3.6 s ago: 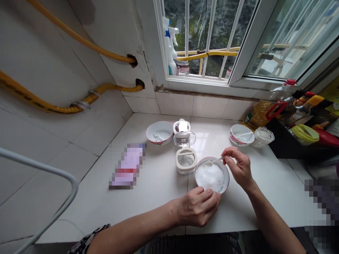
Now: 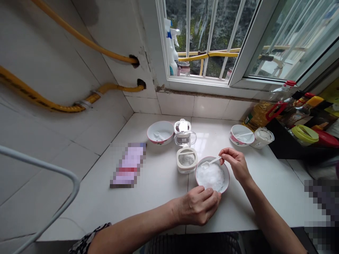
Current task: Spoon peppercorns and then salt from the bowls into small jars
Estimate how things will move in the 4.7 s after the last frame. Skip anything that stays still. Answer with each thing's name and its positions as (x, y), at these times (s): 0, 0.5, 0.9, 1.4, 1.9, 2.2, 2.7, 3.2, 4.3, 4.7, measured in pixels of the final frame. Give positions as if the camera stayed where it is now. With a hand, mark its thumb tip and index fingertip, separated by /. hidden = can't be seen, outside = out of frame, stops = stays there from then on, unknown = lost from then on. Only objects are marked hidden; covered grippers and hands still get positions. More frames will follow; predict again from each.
small white plastic spoon: (212, 162) (194, 161) (213, 161) (213, 162) (205, 153) (196, 159) (210, 164) (213, 161) (211, 163) (213, 161)
right hand: (221, 153)/(220, 156) (210, 160)/(205, 162) (222, 155)/(219, 158) (221, 154)/(219, 157) (218, 152)/(216, 151) (213, 159)/(206, 160) (218, 158)/(215, 161) (222, 153)/(221, 155) (220, 157)/(216, 161) (222, 154)/(221, 156)

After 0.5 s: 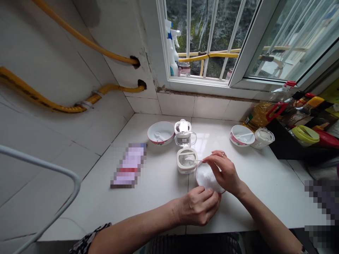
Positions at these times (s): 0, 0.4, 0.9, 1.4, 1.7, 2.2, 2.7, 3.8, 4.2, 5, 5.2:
small white plastic spoon: (194, 161) (213, 162) (213, 162) (205, 153) (196, 159) (210, 164) (213, 161) (211, 163) (214, 162) (212, 157) (221, 161)
right hand: (211, 160)/(205, 162) (222, 155)/(219, 158) (221, 154)/(219, 157) (218, 152)/(216, 152) (213, 159)/(207, 161) (218, 158)/(215, 161) (222, 153)/(221, 155) (220, 157)/(217, 161) (222, 154)/(221, 156) (225, 154)/(223, 154) (230, 154)/(228, 156)

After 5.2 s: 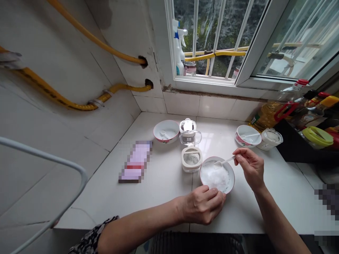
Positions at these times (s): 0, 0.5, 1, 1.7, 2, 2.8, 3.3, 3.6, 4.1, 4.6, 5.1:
small white plastic spoon: (226, 162) (224, 167) (225, 166) (225, 164) (224, 164) (207, 156) (219, 168) (222, 164) (213, 154) (217, 157) (216, 168)
right hand: (236, 154)/(233, 156) (234, 161)/(229, 164) (234, 158)/(231, 160) (234, 158)/(231, 162) (233, 155)/(231, 157) (223, 158)/(219, 158) (229, 160)/(226, 163) (232, 155)/(230, 159) (227, 152)/(225, 152) (230, 156)/(227, 156) (226, 161)/(222, 164)

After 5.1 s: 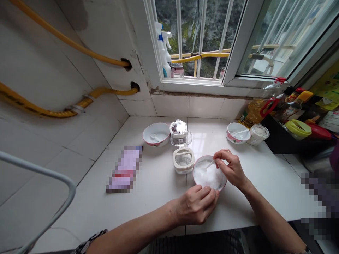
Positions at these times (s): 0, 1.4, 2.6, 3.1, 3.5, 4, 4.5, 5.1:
small white plastic spoon: (209, 166) (206, 156) (209, 159) (198, 155) (211, 162) (212, 161) (212, 160) (198, 155)
right hand: (218, 158)/(214, 162) (219, 154)/(215, 155) (218, 152)/(216, 154) (214, 156)/(208, 157) (220, 157)/(216, 161) (221, 154)/(219, 156) (220, 152)/(219, 154) (213, 156)/(208, 157)

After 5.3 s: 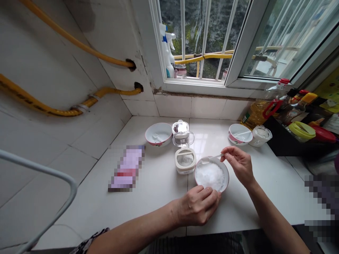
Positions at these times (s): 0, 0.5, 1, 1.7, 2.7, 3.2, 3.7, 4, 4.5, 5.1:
small white plastic spoon: (212, 158) (211, 162) (213, 162) (213, 162) (212, 158) (212, 163) (207, 157) (192, 161) (209, 164) (210, 162)
right hand: (224, 153)/(221, 154) (220, 156)/(217, 160) (221, 155)/(220, 158) (221, 155)/(220, 157) (222, 154)/(219, 155) (220, 156)/(218, 159) (219, 151)/(217, 152) (209, 160)/(203, 163) (217, 159)/(213, 162) (219, 154)/(218, 156)

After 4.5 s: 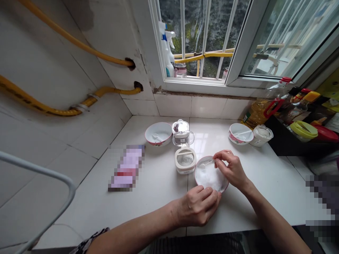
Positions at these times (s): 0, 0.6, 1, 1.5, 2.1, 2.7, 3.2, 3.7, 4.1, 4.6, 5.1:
small white plastic spoon: (209, 164) (210, 161) (193, 160) (210, 166) (212, 163) (204, 153) (205, 154) (220, 164) (214, 170) (216, 165) (193, 164)
right hand: (217, 158)/(214, 162) (219, 153)/(218, 155) (210, 160)/(204, 162) (219, 160)/(215, 164) (221, 156)/(219, 159) (216, 152)/(214, 151) (219, 153)/(216, 152) (229, 155)/(227, 157) (223, 161)/(219, 165) (223, 155)/(222, 156) (210, 163)/(203, 165)

